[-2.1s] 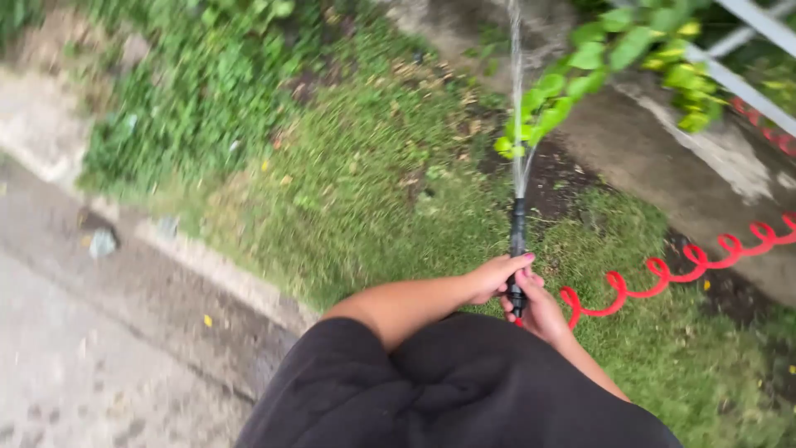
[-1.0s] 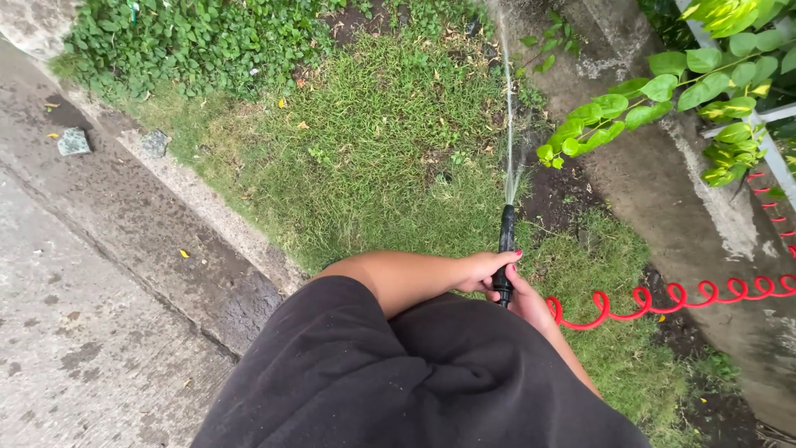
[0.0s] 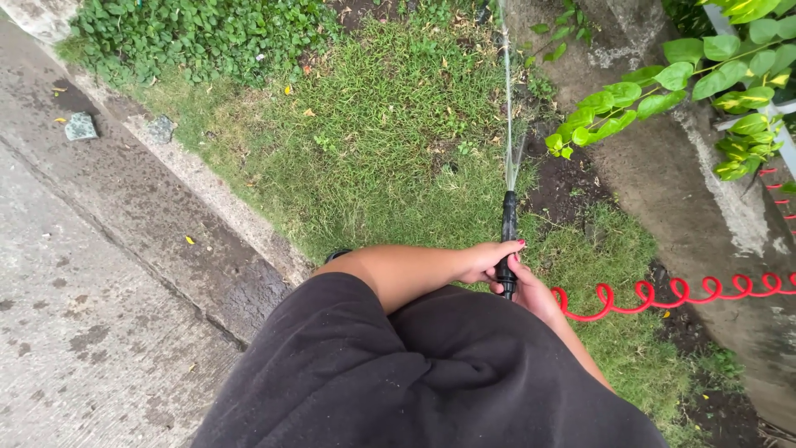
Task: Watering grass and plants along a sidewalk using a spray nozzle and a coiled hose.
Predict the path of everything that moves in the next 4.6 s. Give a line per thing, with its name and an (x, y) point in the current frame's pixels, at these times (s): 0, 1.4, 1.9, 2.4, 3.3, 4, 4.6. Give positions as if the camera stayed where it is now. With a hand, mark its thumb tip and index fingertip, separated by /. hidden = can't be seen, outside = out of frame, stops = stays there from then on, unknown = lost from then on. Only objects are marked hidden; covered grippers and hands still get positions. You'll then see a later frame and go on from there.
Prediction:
black spray nozzle: (507, 239) (496, 246) (525, 257) (532, 263) (542, 259) (541, 257) (586, 279)
red coiled hose: (678, 291) (657, 302) (675, 303) (681, 301) (718, 300) (726, 296) (736, 300)
left hand: (523, 244)/(519, 262) (512, 252)/(508, 268) (538, 252)/(526, 277) (545, 259)/(532, 285) (552, 259)/(541, 270) (559, 251)/(543, 280) (537, 263)/(526, 279)
right hand: (504, 249)/(507, 268) (500, 254)/(487, 269) (526, 265)/(506, 271) (534, 269)/(514, 276) (538, 268)/(525, 278) (537, 264)/(521, 274) (582, 281)/(563, 279)

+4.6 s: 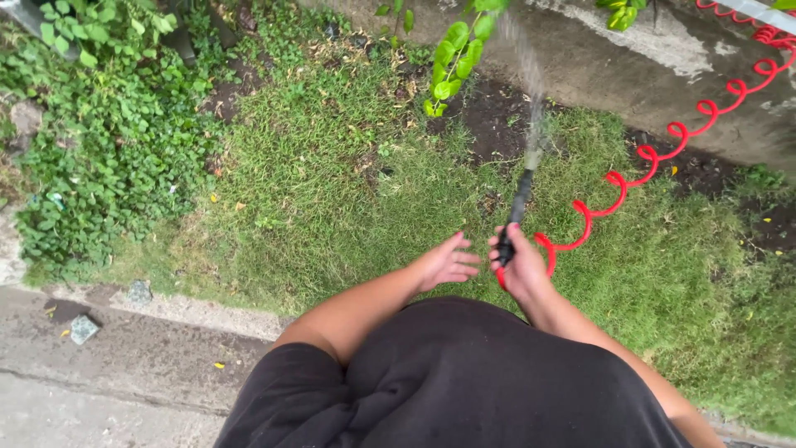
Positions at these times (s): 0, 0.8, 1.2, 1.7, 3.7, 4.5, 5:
black spray nozzle: (515, 218) (526, 227) (497, 201) (437, 248) outside outside outside
red coiled hose: (647, 159) (652, 180) (672, 161) (610, 205) outside (539, 389) (543, 340)
left hand: (465, 229)/(474, 245) (536, 235)/(528, 245) (496, 198)/(508, 220) (434, 241)/(441, 260) outside outside outside
right hand: (511, 222)/(497, 229) (537, 231)/(503, 242) (511, 230)/(517, 208) (647, 210)/(610, 175) unknown

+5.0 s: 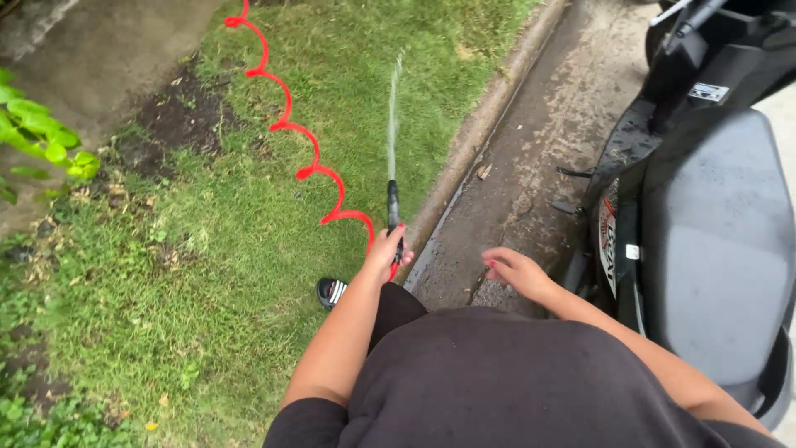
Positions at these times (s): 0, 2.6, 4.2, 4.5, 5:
black spray nozzle: (394, 224) (324, 301) (277, 301) (289, 291) (296, 270)
red coiled hose: (289, 127) (250, 178) (214, 179) (218, 165) (217, 153)
left hand: (407, 227)/(405, 235) (340, 317)/(337, 315) (286, 303)/(293, 306) (294, 294)/(306, 296) (309, 291)/(308, 277)

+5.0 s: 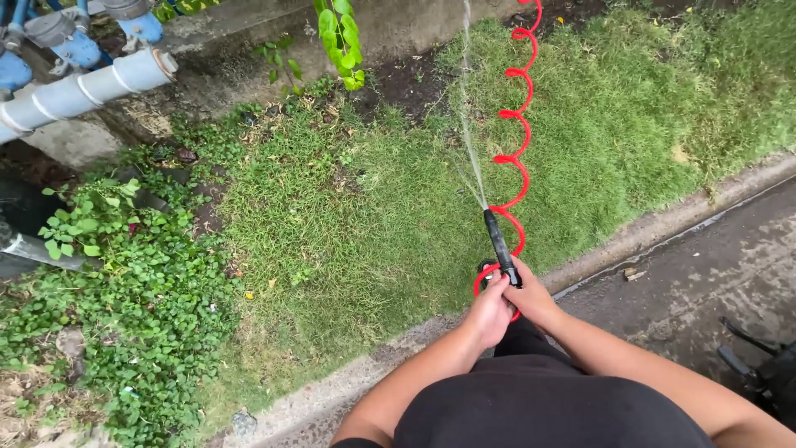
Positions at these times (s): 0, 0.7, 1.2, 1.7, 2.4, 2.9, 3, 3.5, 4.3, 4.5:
black spray nozzle: (502, 249) (548, 241) (541, 226) (473, 230) (483, 287) (478, 291) (478, 292) (479, 294) (480, 284) (477, 287)
red coiled hose: (515, 119) (553, 148) (548, 142) (518, 154) (516, 145) (514, 149) (513, 149) (515, 149) (515, 144) (510, 151)
left hand: (509, 272)/(502, 261) (422, 403)/(413, 400) (408, 348)/(413, 354) (475, 219)/(485, 228) (486, 261)/(492, 278) (479, 266)/(487, 285) (479, 266)/(487, 285) (479, 268)/(486, 287) (482, 263)/(488, 277) (479, 267)/(485, 280)
right hand: (496, 284)/(503, 256) (560, 274)/(564, 242) (555, 261)/(553, 226) (492, 282)/(480, 245) (482, 302)/(480, 324) (472, 315)/(476, 327) (472, 315)/(476, 326) (473, 316)/(477, 327) (472, 324)/(473, 335) (470, 330)/(473, 344)

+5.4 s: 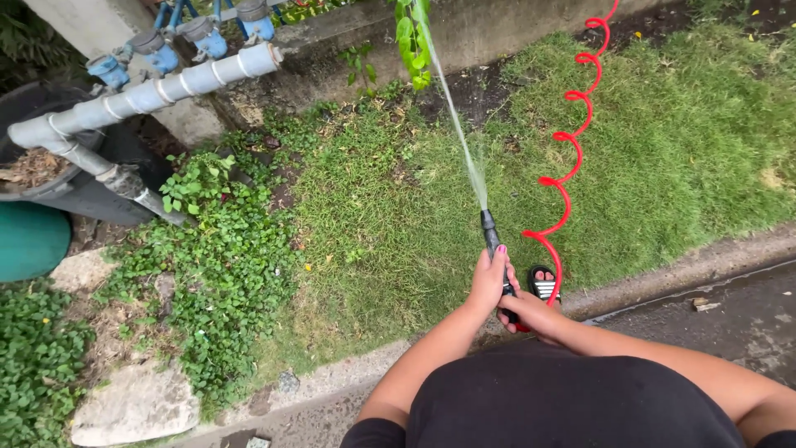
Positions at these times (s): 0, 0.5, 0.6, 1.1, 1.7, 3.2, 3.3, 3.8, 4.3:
black spray nozzle: (499, 264) (506, 276) (511, 272) (658, 284) (733, 312) (788, 357) (791, 361) (780, 356) (752, 341)
red coiled hose: (566, 137) (576, 146) (578, 145) (684, 151) (704, 140) (735, 102) (738, 99) (727, 98) (712, 96)
left hand: (503, 244)/(508, 259) (508, 253)/(513, 267) (523, 254)/(519, 265) (676, 273)/(663, 277) (751, 320)/(727, 318) outside/(785, 361) outside/(790, 365) outside/(777, 360) (780, 349)/(754, 344)
right hand: (493, 304)/(498, 318) (504, 307)/(507, 316) (511, 305)/(514, 314) (652, 311)/(655, 325) (715, 332)/(705, 343) (753, 371)/(735, 374) (755, 373)/(736, 376) (742, 366)/(725, 370) (721, 355)/(705, 358)

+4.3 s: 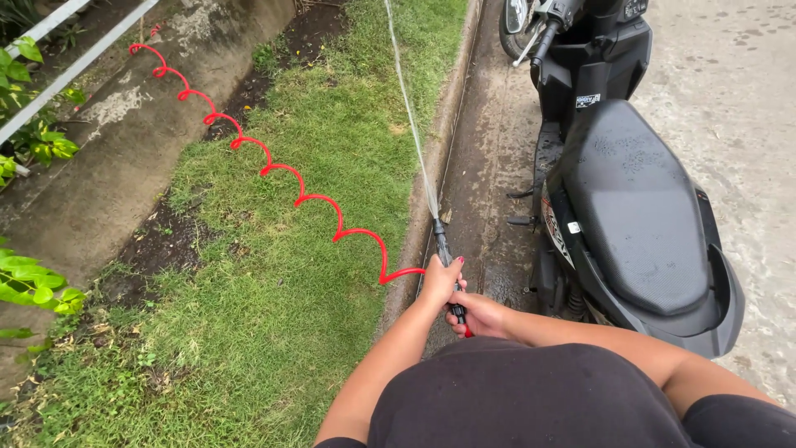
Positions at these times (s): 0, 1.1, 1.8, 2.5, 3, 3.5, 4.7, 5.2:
black spray nozzle: (449, 270) (437, 271) (440, 272) (423, 281) (374, 333) (353, 390) (382, 312) (375, 313)
red coiled hose: (271, 168) (267, 166) (270, 170) (265, 169) (274, 220) (278, 264) (347, 240) (348, 243)
left hand: (462, 258)/(455, 266) (451, 261)/(444, 269) (453, 260)/(446, 269) (434, 268)/(433, 279) (371, 316)/(380, 322) (356, 434)/(365, 435) outside outside
right hand: (445, 299)/(444, 308) (437, 300)/(437, 310) (438, 298)/(439, 309) (424, 303)/(429, 312) (377, 347)/(379, 328) (367, 380)/(351, 383) (391, 310)/(383, 313) (395, 309)/(384, 311)

